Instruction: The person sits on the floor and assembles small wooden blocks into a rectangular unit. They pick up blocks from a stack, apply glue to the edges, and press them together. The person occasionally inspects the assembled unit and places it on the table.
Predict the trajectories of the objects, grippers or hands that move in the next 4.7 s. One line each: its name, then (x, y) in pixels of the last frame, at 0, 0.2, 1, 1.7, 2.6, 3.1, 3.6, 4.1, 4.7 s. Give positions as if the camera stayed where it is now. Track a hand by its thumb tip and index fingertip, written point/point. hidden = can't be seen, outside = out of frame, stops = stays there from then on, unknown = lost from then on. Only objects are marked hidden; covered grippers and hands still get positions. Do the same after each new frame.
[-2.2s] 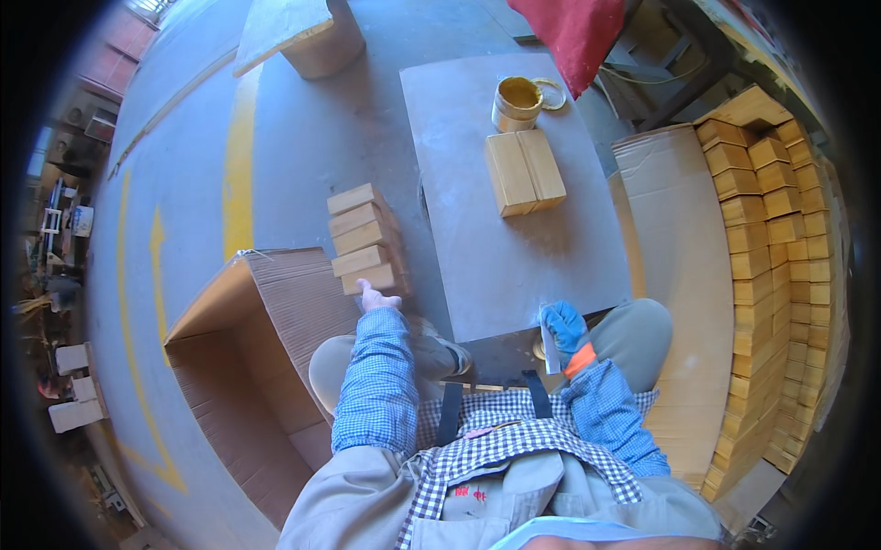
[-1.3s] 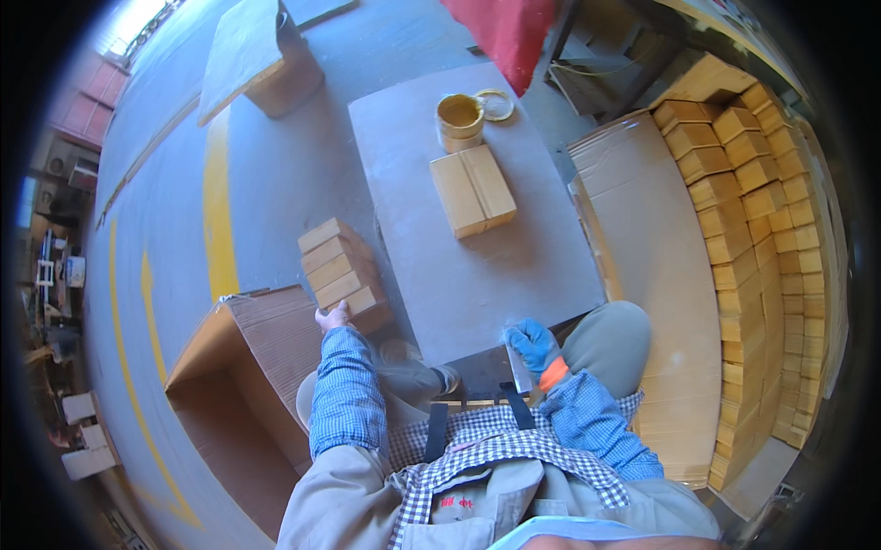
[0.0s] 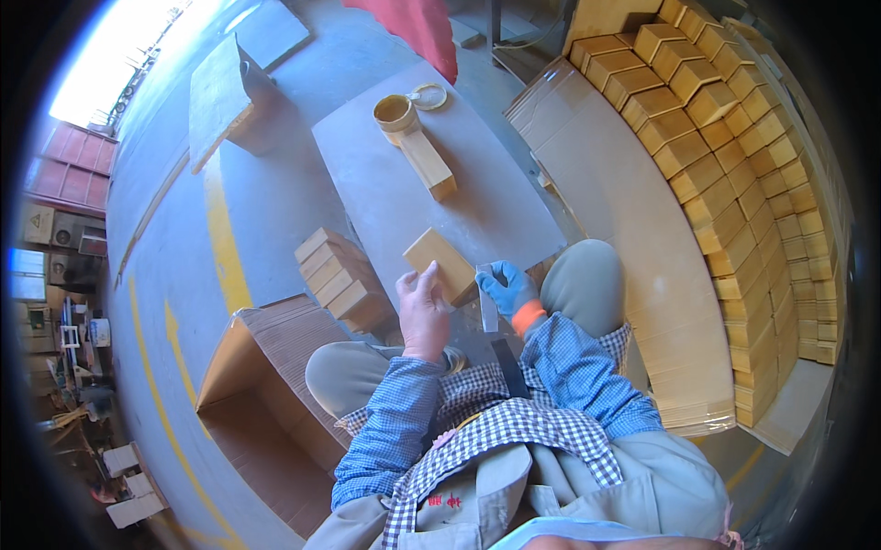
folded sandpaper: (487, 308) (499, 305) (493, 302) (489, 299) (494, 306) (488, 326) (490, 305) (483, 290) (477, 272)
left hand: (439, 287)/(432, 266) (433, 251)/(417, 233) (427, 243)/(422, 230) (429, 242)/(425, 231) (424, 239)/(424, 230) (413, 253)/(406, 244) (430, 252)/(428, 247) stops
right hand: (478, 273)/(480, 277) (479, 270)/(485, 275) (438, 216)/(447, 219) (464, 264)/(471, 268) (465, 274)/(472, 280) (473, 294)/(475, 297) (469, 264)/(478, 266) (459, 252)/(468, 256) (454, 244)/(460, 250)

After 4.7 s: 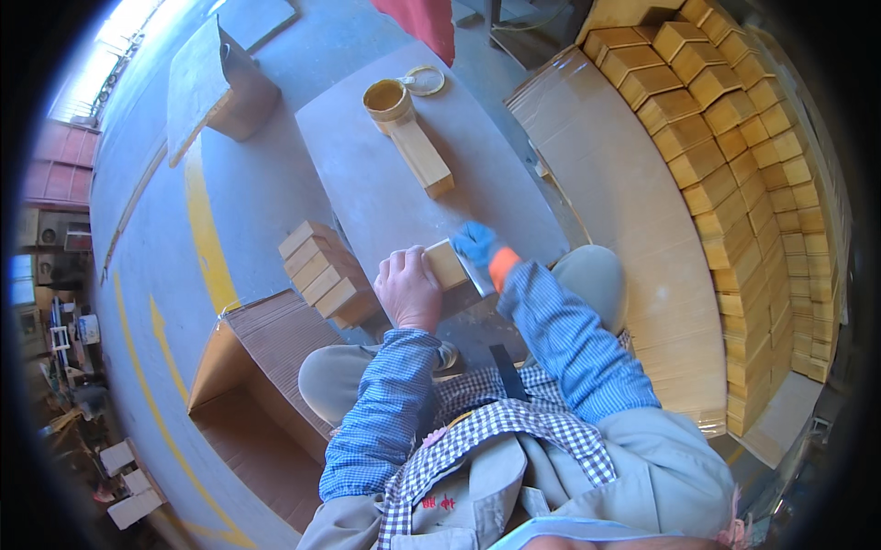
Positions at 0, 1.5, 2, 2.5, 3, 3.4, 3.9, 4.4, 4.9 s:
folded sandpaper: (474, 272) hidden (452, 271) (454, 267) (462, 285) (516, 303) (506, 311) (496, 319) (486, 327)
wooden block: (438, 267) (435, 274) (434, 273) (436, 273) (434, 271) (446, 275) (447, 279) (447, 282) (429, 271)
left hand: (424, 256)/(420, 251) (424, 261)/(396, 240) (422, 260)/(396, 241) (422, 259)/(398, 240) (431, 256)/(397, 239) (452, 299)/(425, 248) (456, 302)/(429, 255) (459, 301)/(429, 255) (442, 273)/(407, 240)
right hand: (450, 242)/(455, 249) (432, 226)/(440, 226) (431, 227)/(441, 232) (434, 227)/(441, 230) (442, 239)/(451, 246) (492, 263)/(497, 266) (469, 263)/(476, 263) (446, 244)/(451, 243) (471, 298)/(474, 298)

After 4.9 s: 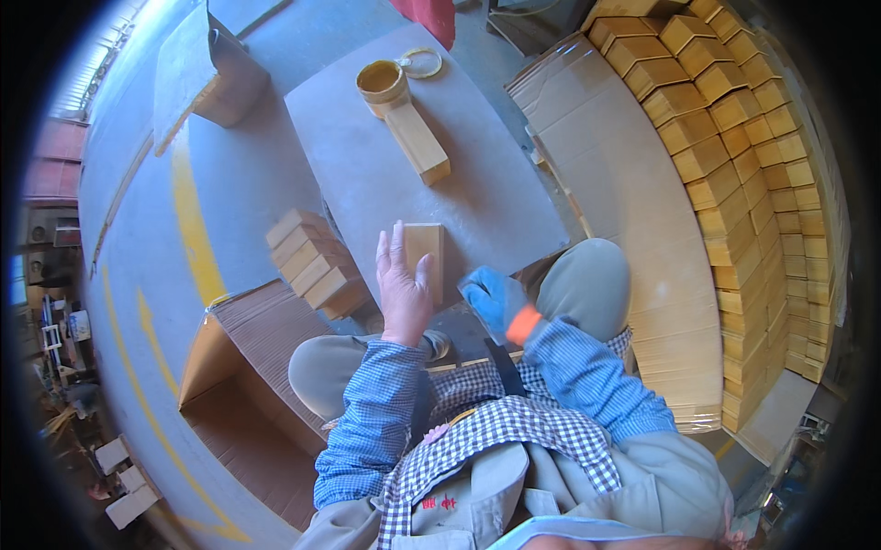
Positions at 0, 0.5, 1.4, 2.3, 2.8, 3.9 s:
folded sandpaper: (482, 319) (478, 320) (480, 305) (487, 307) (473, 276) (507, 282)
wooden block: (423, 261) (425, 269) (437, 265) (439, 262) (437, 261) (341, 317)
left hand: (437, 263)/(400, 229) (409, 257)/(380, 265) (429, 254)/(424, 251) (425, 251)/(421, 250) (425, 250)/(420, 248) (325, 310)/(338, 306)
right hand: (466, 289)/(469, 289) (463, 279)/(468, 283) (461, 252)/(470, 256) (457, 249)/(466, 256) (455, 240)/(462, 245) (494, 250)/(495, 255)

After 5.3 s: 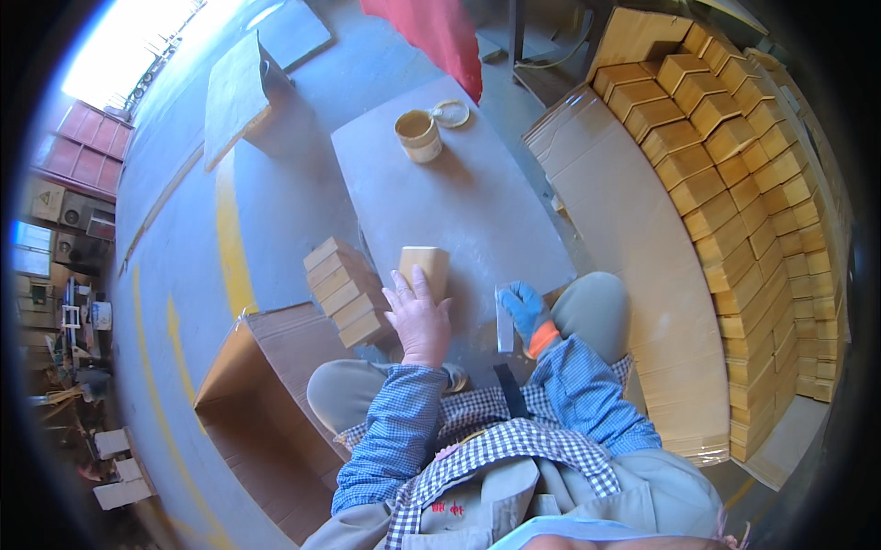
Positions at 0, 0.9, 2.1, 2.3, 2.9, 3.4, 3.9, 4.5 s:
folded sandpaper: (504, 323) (507, 332) (504, 339) (480, 287) (490, 312) (504, 340) (492, 314) (484, 317)
wooden block: (423, 274) (458, 290) (458, 283) (459, 284) (457, 281) (459, 279) (443, 286) (448, 282)
left hand: (438, 299)/(414, 270) (439, 272)/(428, 256) (439, 265)/(439, 258) (439, 262)/(439, 256) (439, 259)/(440, 253) (436, 255)/(439, 252) (427, 286)/(409, 271) (443, 270)/(441, 266)
right hand: (499, 295)/(498, 298) (488, 300)/(494, 304) (481, 293)/(489, 297) (464, 261)/(472, 268) (470, 269)/(478, 276) (480, 302)/(487, 309) (481, 280)/(482, 285) (472, 269)/(480, 274)

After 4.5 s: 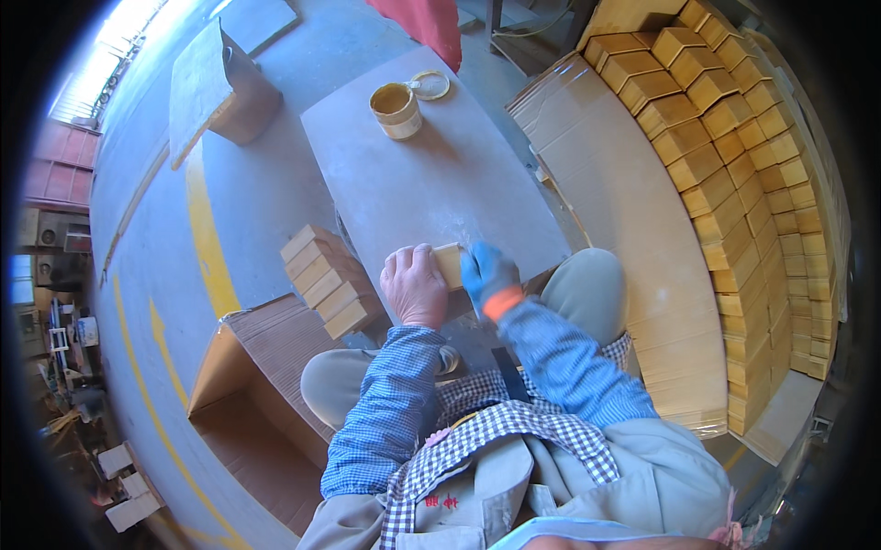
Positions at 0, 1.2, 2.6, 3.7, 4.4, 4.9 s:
folded sandpaper: (476, 300) (485, 315) (470, 299) (459, 271) (490, 339) (480, 303)
left hand: (431, 254)/(428, 250) (431, 250)/(428, 247) (420, 259)/(398, 240) (416, 257)/(398, 241) (411, 259)/(391, 245) (424, 268)/(412, 250)
right hand: (461, 250)/(470, 254) (464, 273)/(469, 280) (446, 259)/(454, 260) (433, 239)/(441, 244) (471, 308)/(474, 312) (464, 270)/(470, 274)

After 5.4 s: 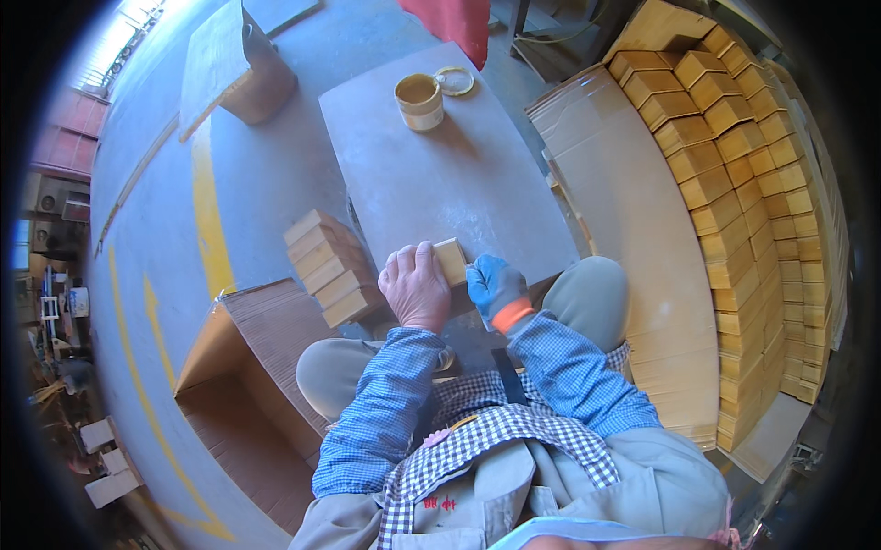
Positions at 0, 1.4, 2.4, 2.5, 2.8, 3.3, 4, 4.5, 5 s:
folded sandpaper: (483, 313) (509, 316) (510, 310) (505, 305) (550, 285) (734, 188) (680, 215) (532, 271) (530, 263)
wooden block: (442, 263) (443, 267) (291, 236) (290, 234) (294, 226) stops
row of four wooden blocks: (721, 100) (721, 100) (721, 100) (721, 100) (721, 100) (721, 100) (662, 113) (445, 243) (447, 245)
left hand: (434, 257)/(427, 245) (456, 287)/(431, 241) (282, 230)/(296, 234) (280, 234)/(294, 241) (399, 157)/(403, 154) (686, 52)/(668, 46) (631, 89)/(616, 76) (412, 297)/(392, 289) (423, 299)/(400, 291)
right hand: (463, 253)/(470, 257) (494, 287)/(498, 293) (503, 273)/(503, 274) (499, 269)/(500, 273) (557, 252)/(556, 247) (755, 168)/(748, 164) (685, 188)/(696, 168) (521, 226)/(518, 232) (518, 223)/(504, 218)

